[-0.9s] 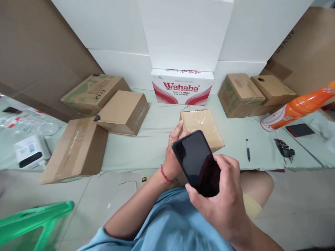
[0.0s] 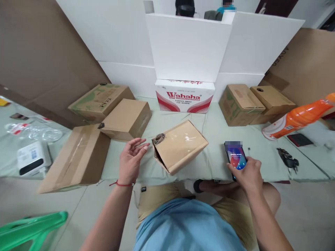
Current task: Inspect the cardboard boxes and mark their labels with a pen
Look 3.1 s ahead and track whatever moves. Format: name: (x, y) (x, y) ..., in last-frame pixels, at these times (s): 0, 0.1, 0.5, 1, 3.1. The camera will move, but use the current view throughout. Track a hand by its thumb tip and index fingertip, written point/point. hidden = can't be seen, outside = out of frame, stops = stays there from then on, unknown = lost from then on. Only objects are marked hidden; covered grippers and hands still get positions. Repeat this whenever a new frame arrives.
plain taped cardboard box: (180, 147) (180, 147) (180, 148) (122, 168) (117, 156)
green-printed coconut cardboard box: (241, 105) (241, 105) (241, 105) (241, 105) (186, 150)
left hand: (148, 145)/(140, 139) (152, 157)/(146, 148) (174, 176)/(164, 156) (97, 178)/(78, 160) (163, 156)/(167, 147)
right hand: (228, 162)/(244, 157) (227, 162)/(242, 159) (201, 160)/(202, 145) (145, 186)/(142, 170) (209, 162)/(201, 161)

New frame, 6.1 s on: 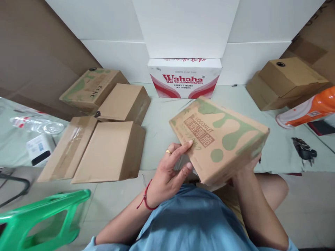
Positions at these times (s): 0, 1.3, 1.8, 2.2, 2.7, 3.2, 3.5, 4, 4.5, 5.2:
black and clear pen: (259, 149) (259, 149) (259, 149) (259, 149) (277, 138) (221, 96) (221, 95) (224, 98) (220, 94) (224, 97)
green-printed coconut cardboard box: (219, 142) (211, 144) (207, 140) (201, 148) (213, 144) (208, 139) stops
left hand: (189, 162)/(192, 141) (170, 165)/(166, 142) (179, 146)/(175, 133) (146, 198)/(151, 150) (198, 185)/(209, 158) (190, 179)/(210, 154) (191, 178)/(207, 153) (187, 171)/(206, 160) stops
right hand: (254, 136)/(240, 134) (233, 162)/(234, 143) (220, 172)/(219, 156) (266, 146)/(268, 146) (269, 135)/(274, 142) (211, 102)/(210, 111) (211, 98)/(206, 108) (212, 101)/(207, 112) (209, 98)/(203, 102) (212, 100)/(206, 105)

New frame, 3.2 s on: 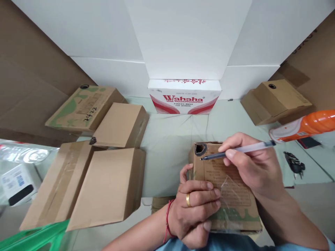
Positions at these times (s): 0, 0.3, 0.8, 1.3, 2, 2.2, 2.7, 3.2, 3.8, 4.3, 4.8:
black smartphone: (248, 174) (248, 174) (248, 174) (248, 174) (248, 174) (248, 174) (248, 174) (248, 174) (239, 165) (267, 164) (220, 187)
black and clear pen: (238, 151) (237, 148) (238, 148) (235, 145) (239, 148) (228, 151) (229, 153) (265, 162) (258, 166) stops
left hand: (209, 227)/(229, 206) (208, 226)/(226, 205) (206, 223)/(223, 207) (207, 224)/(222, 207) (206, 226)/(223, 208) (206, 225)/(223, 207) (207, 225)/(224, 208) (224, 245)/(220, 204) (234, 239)/(226, 202) outside/(200, 202) (208, 225)/(208, 211)
right hand: (226, 151)/(224, 157) (225, 146)/(219, 152) (225, 146)/(221, 155) (222, 144)/(216, 145) (225, 145)/(219, 149) (216, 151)/(209, 150) (216, 152)/(210, 153) (263, 149)/(268, 162) (233, 174)/(243, 170) (256, 171)/(270, 165) (211, 207)/(241, 189)

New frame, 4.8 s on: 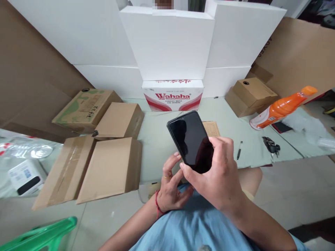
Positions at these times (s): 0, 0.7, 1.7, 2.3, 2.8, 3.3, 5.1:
black smartphone: (191, 142) (247, 137) (223, 144) stops
green-printed coconut cardboard box: (209, 136) (183, 150) (166, 133) (150, 121) stops
small flat cardboard box with black circle: (255, 91) (255, 91) (255, 91) (255, 91) (255, 91) (250, 88) (218, 156)
left hand: (191, 184)/(188, 167) (160, 171)/(160, 164) (172, 159)/(160, 144) (137, 149)/(128, 145) (176, 159)/(178, 160) (175, 159)/(177, 160) (197, 171)/(202, 155)
right hand: (187, 159)/(204, 140) (230, 145)/(251, 137) (192, 149)/(191, 133) (166, 151)/(163, 134) (241, 106)/(251, 97) (236, 100)/(245, 95) (222, 156)/(216, 156)

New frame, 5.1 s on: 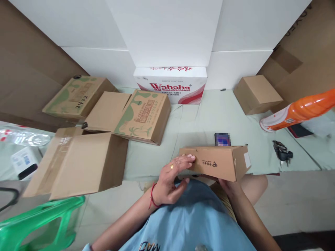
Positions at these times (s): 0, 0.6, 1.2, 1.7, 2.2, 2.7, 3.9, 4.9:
black and clear pen: (243, 154) (243, 154) (243, 154) (245, 152) (247, 150) (246, 158) (237, 163) (212, 159)
small flat cardboard box with black circle: (215, 162) (186, 144) (199, 151) (193, 150) (192, 147) (192, 143) (190, 142) (189, 142)
left hand: (186, 179)/(193, 164) (165, 153)/(169, 147) (151, 162)/(162, 149) (176, 158)/(172, 144) (188, 168)/(191, 152) (192, 163)/(189, 148) stops
right hand: (219, 163)/(214, 160) (206, 178)/(200, 164) (216, 171)/(221, 151) (234, 156)/(235, 145) (241, 153)/(247, 148) (242, 158)/(241, 155) (227, 154)/(226, 158) (201, 153)/(200, 153)

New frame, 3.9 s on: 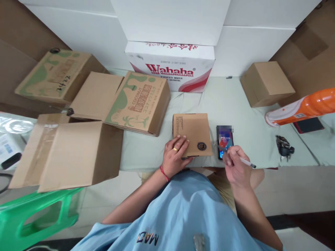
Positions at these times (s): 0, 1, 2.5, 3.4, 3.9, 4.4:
black and clear pen: (243, 160) (214, 154) (221, 156) (233, 153) (246, 145) (244, 144)
small flat cardboard box with black circle: (192, 135) (191, 135) (191, 135) (192, 135) (192, 136) (182, 150)
left hand: (193, 156)/(190, 140) (192, 155)/(190, 140) (193, 156)/(191, 140) (193, 155)/(190, 141) (192, 155)/(190, 142) (171, 169)/(174, 157)
right hand: (232, 150)/(230, 153) (203, 147)/(202, 146) (211, 149)/(210, 151) (224, 145)/(223, 139) (245, 149)/(249, 140) (201, 162)/(199, 162)

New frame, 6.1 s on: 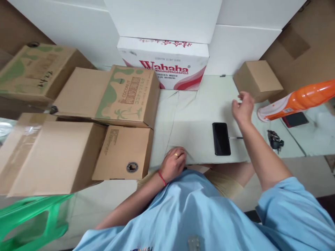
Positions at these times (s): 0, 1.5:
small plain cardboard box: (258, 80) (210, 97)
left hand: (183, 159)/(189, 158) (180, 154)/(181, 153)
right hand: (233, 101)/(238, 93) (234, 90)/(234, 88)

